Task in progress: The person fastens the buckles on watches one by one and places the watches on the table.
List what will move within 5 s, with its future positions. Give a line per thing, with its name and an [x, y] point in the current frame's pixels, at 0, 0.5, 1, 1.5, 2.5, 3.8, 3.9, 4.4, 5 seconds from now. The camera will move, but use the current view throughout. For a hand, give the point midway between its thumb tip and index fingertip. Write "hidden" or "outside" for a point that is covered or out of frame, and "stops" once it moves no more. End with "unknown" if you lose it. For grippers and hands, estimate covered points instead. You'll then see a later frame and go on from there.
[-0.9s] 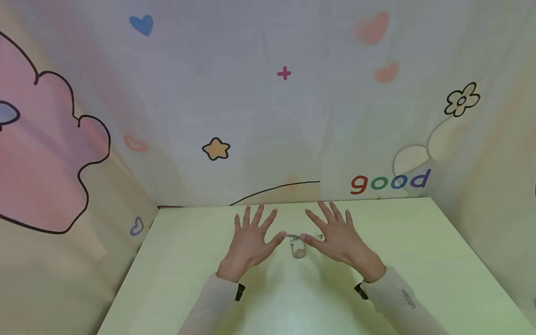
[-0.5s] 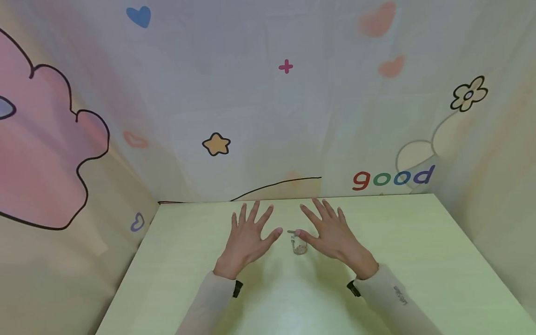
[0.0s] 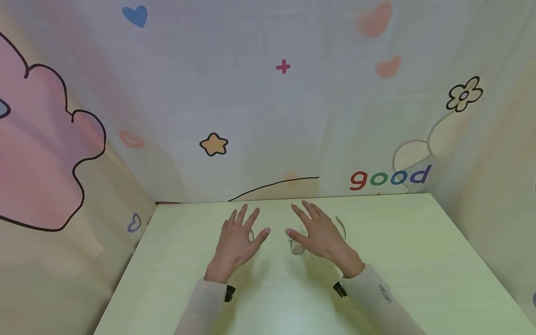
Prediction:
white wristwatch: [252, 234] [252, 234] [252, 234] [252, 234] [252, 234] [252, 245] [252, 245] [253, 243] [259, 238]
left hand: [267, 215] [255, 221] [246, 224] [242, 224] [243, 227] [241, 222] [242, 221] [246, 220] [250, 215]
right hand: [292, 215] [283, 215] [275, 216] [268, 220] [260, 229] [264, 231] [265, 231] [265, 225] [269, 217]

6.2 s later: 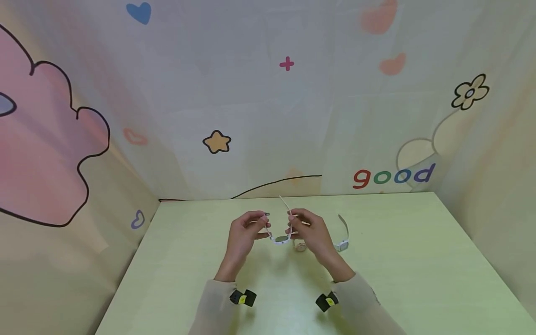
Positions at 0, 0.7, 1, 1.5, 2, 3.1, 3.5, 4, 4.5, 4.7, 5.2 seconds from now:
white wristwatch: [281, 236] [293, 232] [294, 233] [294, 234] [294, 239] stops
left hand: [270, 213] [281, 209] [281, 208] [283, 212] [286, 217] [291, 219] [292, 220] [294, 222] [297, 226] stops
right hand: [290, 213] [303, 215] [302, 219] [300, 222] [298, 225] stops

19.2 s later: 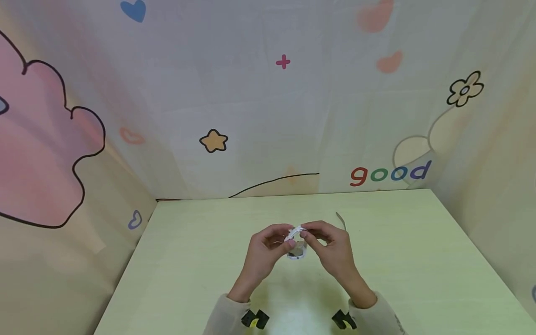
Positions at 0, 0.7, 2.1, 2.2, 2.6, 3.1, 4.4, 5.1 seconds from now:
white wristwatch: [296, 242] [288, 238] [267, 232] [264, 231] [258, 230] [254, 231] [248, 236] [249, 238]
left hand: [295, 230] [286, 226] [263, 221] [260, 220] [255, 219] [251, 221] [247, 225] [245, 218]
right hand: [303, 227] [296, 227] [275, 219] [273, 218] [267, 218] [263, 219] [258, 224] [260, 217]

